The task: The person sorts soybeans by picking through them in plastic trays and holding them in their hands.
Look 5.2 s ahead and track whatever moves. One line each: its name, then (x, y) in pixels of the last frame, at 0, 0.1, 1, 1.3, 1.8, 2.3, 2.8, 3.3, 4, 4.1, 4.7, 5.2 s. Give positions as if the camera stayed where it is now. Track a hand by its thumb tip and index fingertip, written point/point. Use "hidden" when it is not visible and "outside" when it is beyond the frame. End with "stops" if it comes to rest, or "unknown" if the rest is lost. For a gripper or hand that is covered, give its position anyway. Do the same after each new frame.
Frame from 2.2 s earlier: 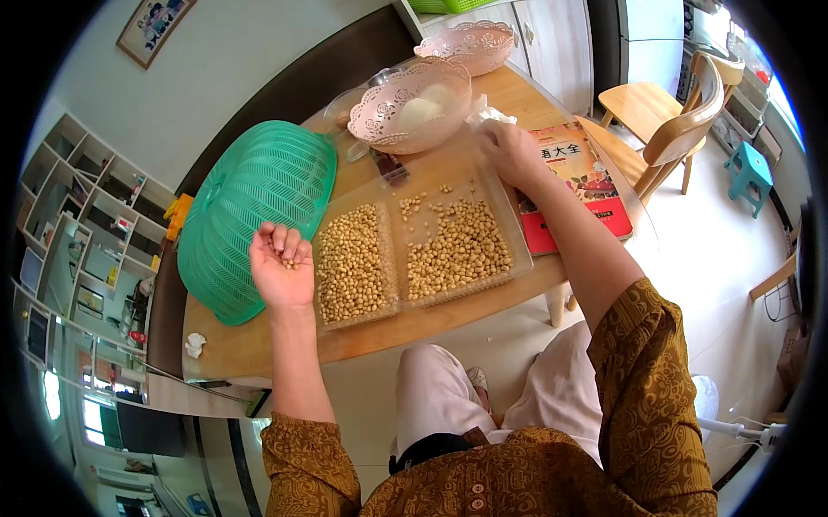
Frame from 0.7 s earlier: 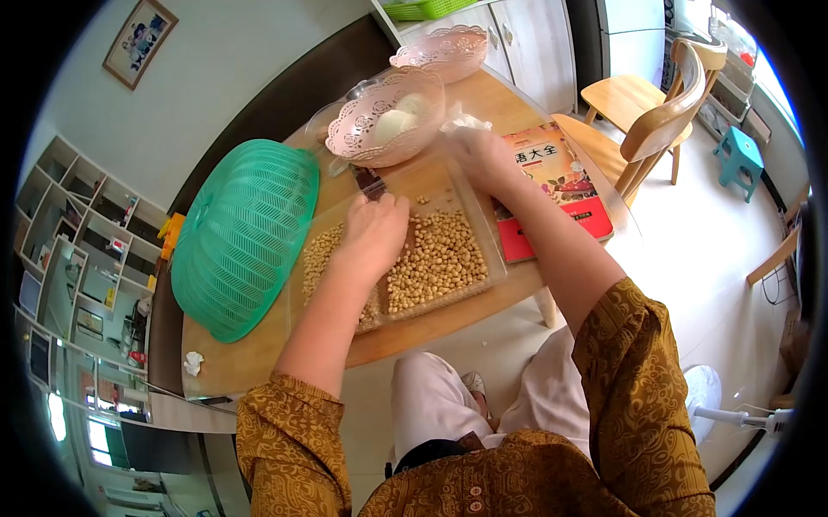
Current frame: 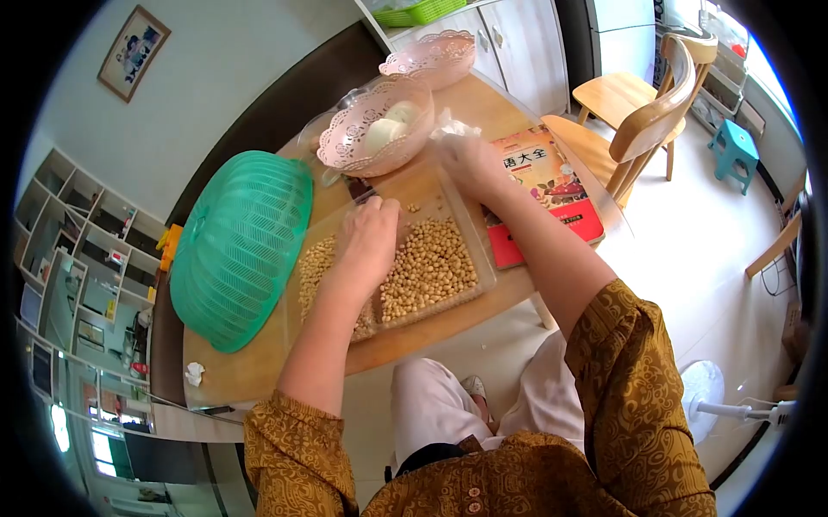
left hand: (385, 225)/(389, 216) (382, 230)/(384, 224) (420, 240)/(442, 215) (415, 251)/(436, 239) (455, 288)/(442, 269) (458, 278)/(443, 260) (267, 222)/(278, 227) (266, 249)/(264, 249) (248, 249)/(251, 241) (248, 249)/(249, 241) (262, 248)/(268, 231) (448, 279)/(430, 259)

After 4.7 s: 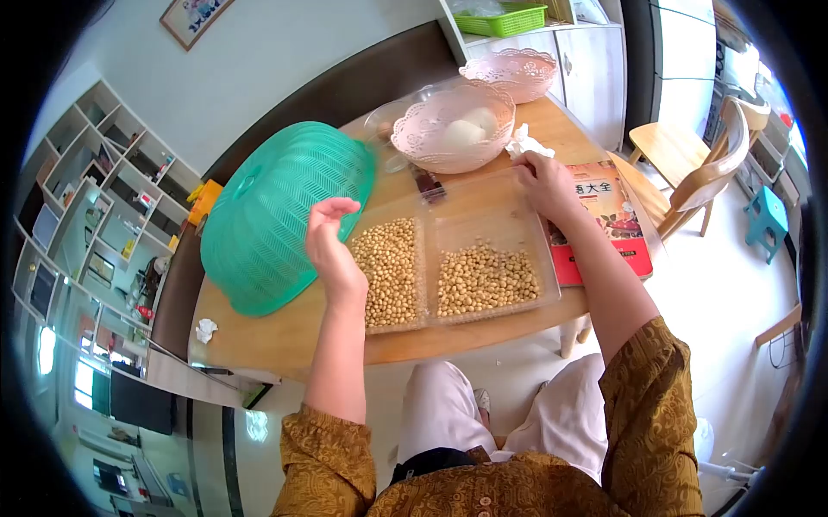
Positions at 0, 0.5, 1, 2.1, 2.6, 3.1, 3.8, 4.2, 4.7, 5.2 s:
left hand: (333, 216)/(343, 201) (514, 286)/(498, 264) (392, 178)/(406, 200) (297, 213)/(309, 218) (299, 213)/(309, 214) (307, 217)/(308, 210) (303, 223)/(310, 213) (336, 211)/(350, 206) (487, 265)/(472, 246) (494, 253)/(482, 253)

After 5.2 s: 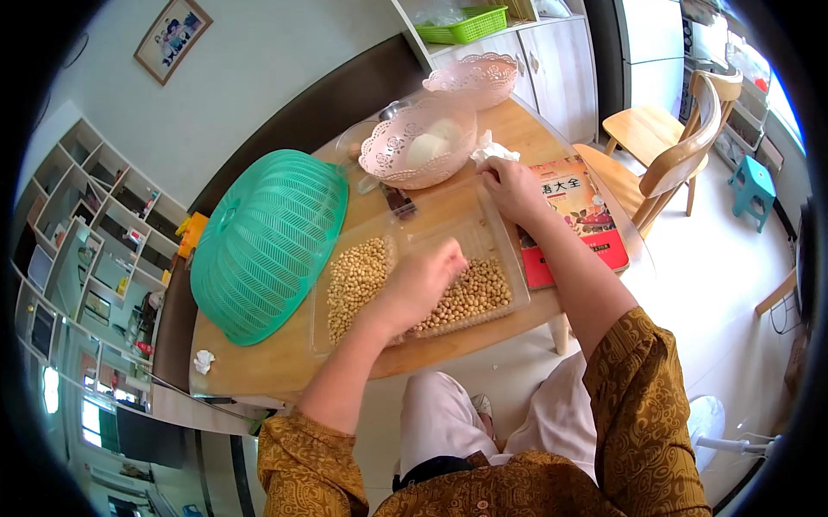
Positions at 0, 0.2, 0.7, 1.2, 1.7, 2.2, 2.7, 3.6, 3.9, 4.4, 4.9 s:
left hand: (461, 264)/(451, 265) (345, 213)/(358, 228) (296, 238)/(299, 243) (282, 239)/(294, 242) (280, 240)/(292, 243) (285, 240)/(293, 237) (284, 245)/(292, 245) (344, 236)/(353, 236) (475, 291)/(454, 276) (434, 239)/(436, 254) (293, 238)/(293, 242)

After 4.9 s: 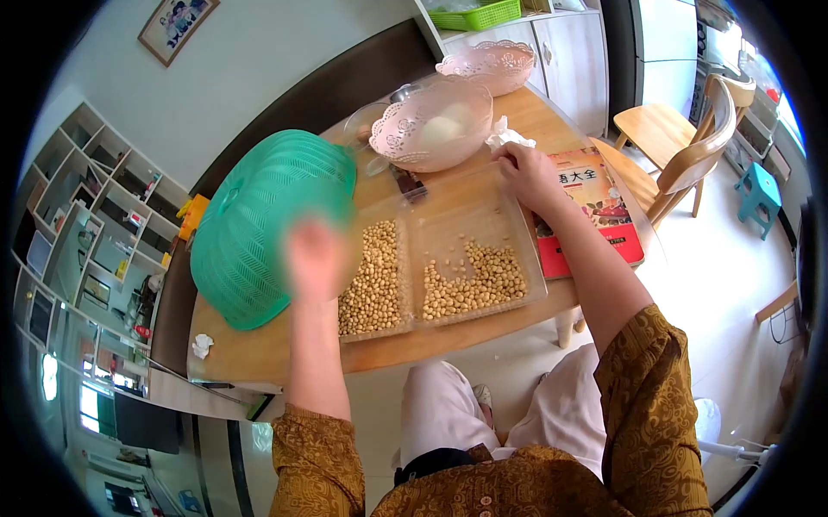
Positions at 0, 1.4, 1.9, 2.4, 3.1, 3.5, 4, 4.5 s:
left hand: (299, 218)/(300, 223) (280, 215)/(294, 222) (279, 215)/(295, 222) (280, 215)/(296, 222) (288, 213)/(308, 220) (347, 209)/(361, 220) (516, 279)/(503, 252) (474, 220)/(475, 233)

